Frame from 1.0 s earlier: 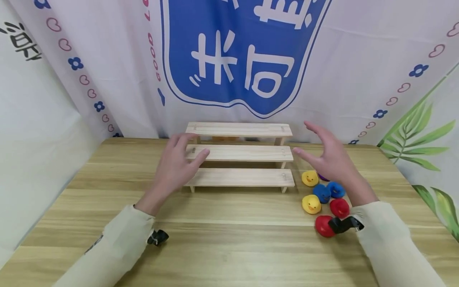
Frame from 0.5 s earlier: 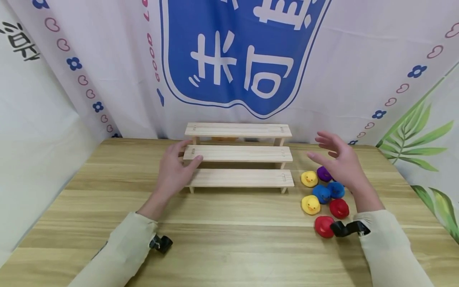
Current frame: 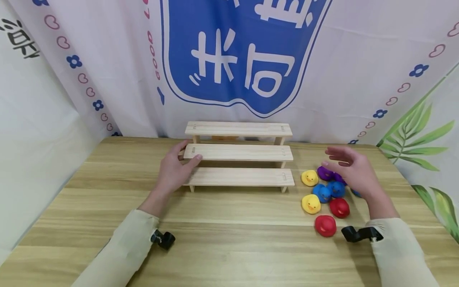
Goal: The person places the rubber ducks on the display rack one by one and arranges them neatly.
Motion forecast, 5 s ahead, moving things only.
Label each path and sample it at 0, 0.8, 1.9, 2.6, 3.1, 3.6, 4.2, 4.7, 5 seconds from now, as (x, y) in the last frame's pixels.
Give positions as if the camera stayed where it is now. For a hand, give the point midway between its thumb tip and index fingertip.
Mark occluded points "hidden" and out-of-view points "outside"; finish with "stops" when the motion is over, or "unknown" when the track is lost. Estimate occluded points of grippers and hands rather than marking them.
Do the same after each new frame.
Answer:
purple rubber duck: (326, 173) (326, 173) (326, 172) (325, 163) (318, 159) (310, 158) (299, 142) (281, 135) (271, 133)
right hand: (317, 153) (322, 167) (319, 170) (316, 161) (310, 156) (303, 154) (293, 138) (274, 133) (264, 131)

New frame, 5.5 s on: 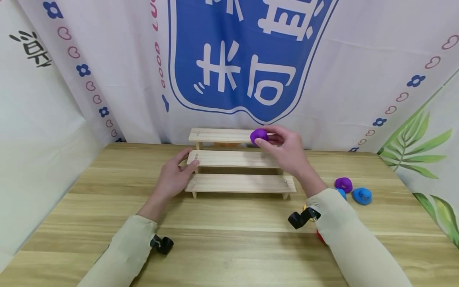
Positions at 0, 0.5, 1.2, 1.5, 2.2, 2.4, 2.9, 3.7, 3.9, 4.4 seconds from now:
purple rubber duck: (259, 137) (245, 135) (234, 133) (230, 132) (218, 132) (216, 132) (212, 132) stops
right hand: (251, 135) (237, 132) (228, 131) (223, 130) (212, 129) (210, 130) (205, 130) (203, 128) (208, 129) (215, 129)

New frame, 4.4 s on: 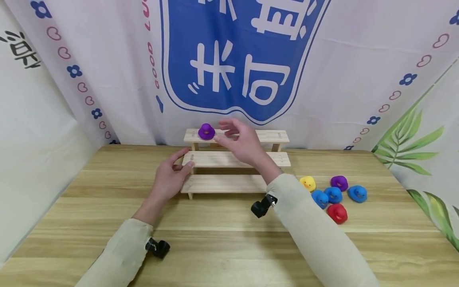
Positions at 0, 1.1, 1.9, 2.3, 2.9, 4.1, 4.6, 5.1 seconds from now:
right hand: (210, 130) (247, 140) (277, 150) (287, 156) (297, 164) (298, 178) (298, 182) (298, 173)

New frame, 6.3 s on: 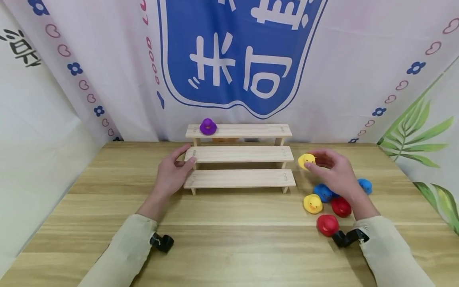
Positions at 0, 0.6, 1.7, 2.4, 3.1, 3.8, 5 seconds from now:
yellow rubber duck: (307, 162) (304, 158) (283, 145) (257, 133) (245, 129) (243, 127) (242, 126)
right hand: (301, 157) (298, 154) (276, 141) (248, 130) (237, 126) stops

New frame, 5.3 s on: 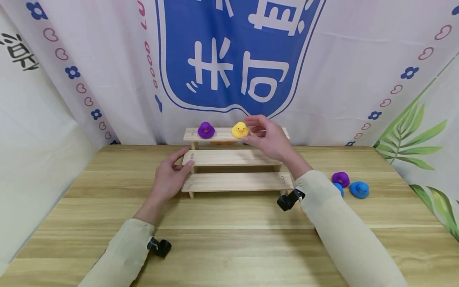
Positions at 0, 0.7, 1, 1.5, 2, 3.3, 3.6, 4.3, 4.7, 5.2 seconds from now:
right hand: (238, 129) (257, 133) (269, 136) (288, 142) (303, 149) (336, 166) (335, 169) (333, 174) stops

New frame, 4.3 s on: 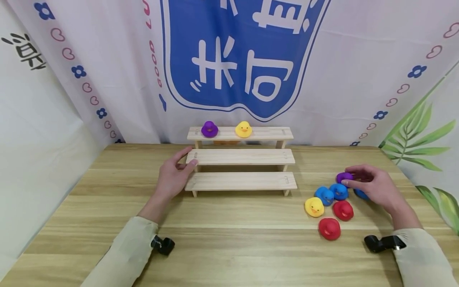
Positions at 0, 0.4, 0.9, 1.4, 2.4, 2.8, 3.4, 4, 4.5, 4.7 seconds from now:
purple rubber duck: (344, 179) (345, 178) (343, 176) (343, 172) (334, 164) (329, 160) (315, 151) (303, 141) (297, 135) (293, 133)
right hand: (338, 174) (338, 175) (338, 173) (337, 168) (328, 160) (322, 156) (309, 147) (297, 137) (290, 132) (287, 129)

